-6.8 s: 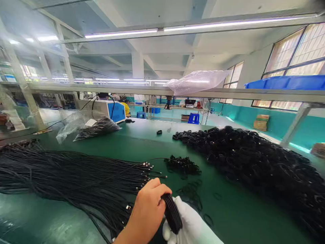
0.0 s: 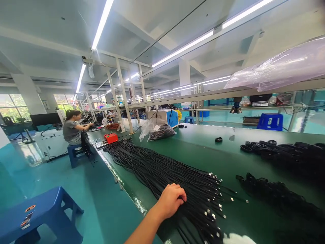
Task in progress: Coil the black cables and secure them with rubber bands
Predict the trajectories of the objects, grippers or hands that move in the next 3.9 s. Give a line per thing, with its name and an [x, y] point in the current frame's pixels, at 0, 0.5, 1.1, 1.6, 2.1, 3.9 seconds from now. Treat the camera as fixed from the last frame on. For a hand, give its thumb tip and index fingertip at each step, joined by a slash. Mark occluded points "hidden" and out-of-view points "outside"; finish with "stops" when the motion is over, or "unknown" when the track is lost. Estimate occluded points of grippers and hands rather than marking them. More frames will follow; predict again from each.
black cable: hidden [210, 202] outside [321, 209] outside outside
left hand: [183, 200]/[187, 202] [199, 201]/[208, 206] [300, 228]/outside [267, 199]/[276, 204] unknown

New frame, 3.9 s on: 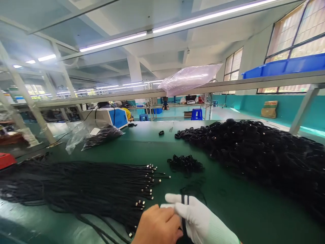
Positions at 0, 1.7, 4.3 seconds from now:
black cable: [184, 210] [183, 206] outside
right hand: [178, 202]/[169, 199] [177, 197]/[172, 188] [188, 210]/[172, 227]

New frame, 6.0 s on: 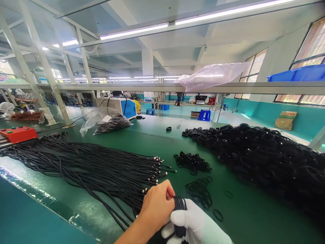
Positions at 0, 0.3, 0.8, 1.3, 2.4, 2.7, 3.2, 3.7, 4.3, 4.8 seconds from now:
black cable: [180, 213] [182, 212] [192, 203] [210, 186] [203, 189] [188, 200] [197, 201] [191, 200] [188, 209] [182, 196]
left hand: [171, 204]/[172, 201] [171, 202]/[177, 201] [176, 190]/[178, 188] [186, 180]/[186, 181] unknown
right hand: [172, 219]/[163, 214] [175, 221]/[165, 213] [187, 201]/[181, 200] [204, 178]/[198, 174] [193, 197]/[187, 183] [179, 217]/[177, 192] [188, 219]/[185, 198] [188, 218]/[180, 202] [185, 196]/[174, 211] [188, 188]/[175, 194]

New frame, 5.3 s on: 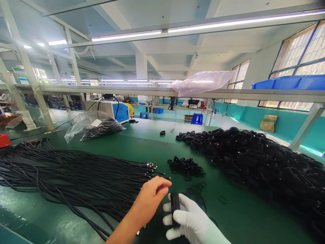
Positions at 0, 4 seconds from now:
left hand: [168, 194]/[175, 190] [171, 210]/[174, 219]
right hand: [174, 215]/[168, 200] [172, 237]/outside

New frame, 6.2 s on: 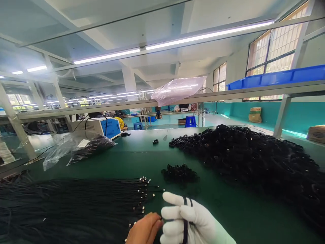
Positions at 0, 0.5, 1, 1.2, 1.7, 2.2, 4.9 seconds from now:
black cable: [186, 216] [171, 236] [178, 222] outside [180, 221] outside outside
right hand: [183, 214]/[169, 200] outside [169, 214]/[164, 204] outside [178, 203]/[171, 195] outside outside

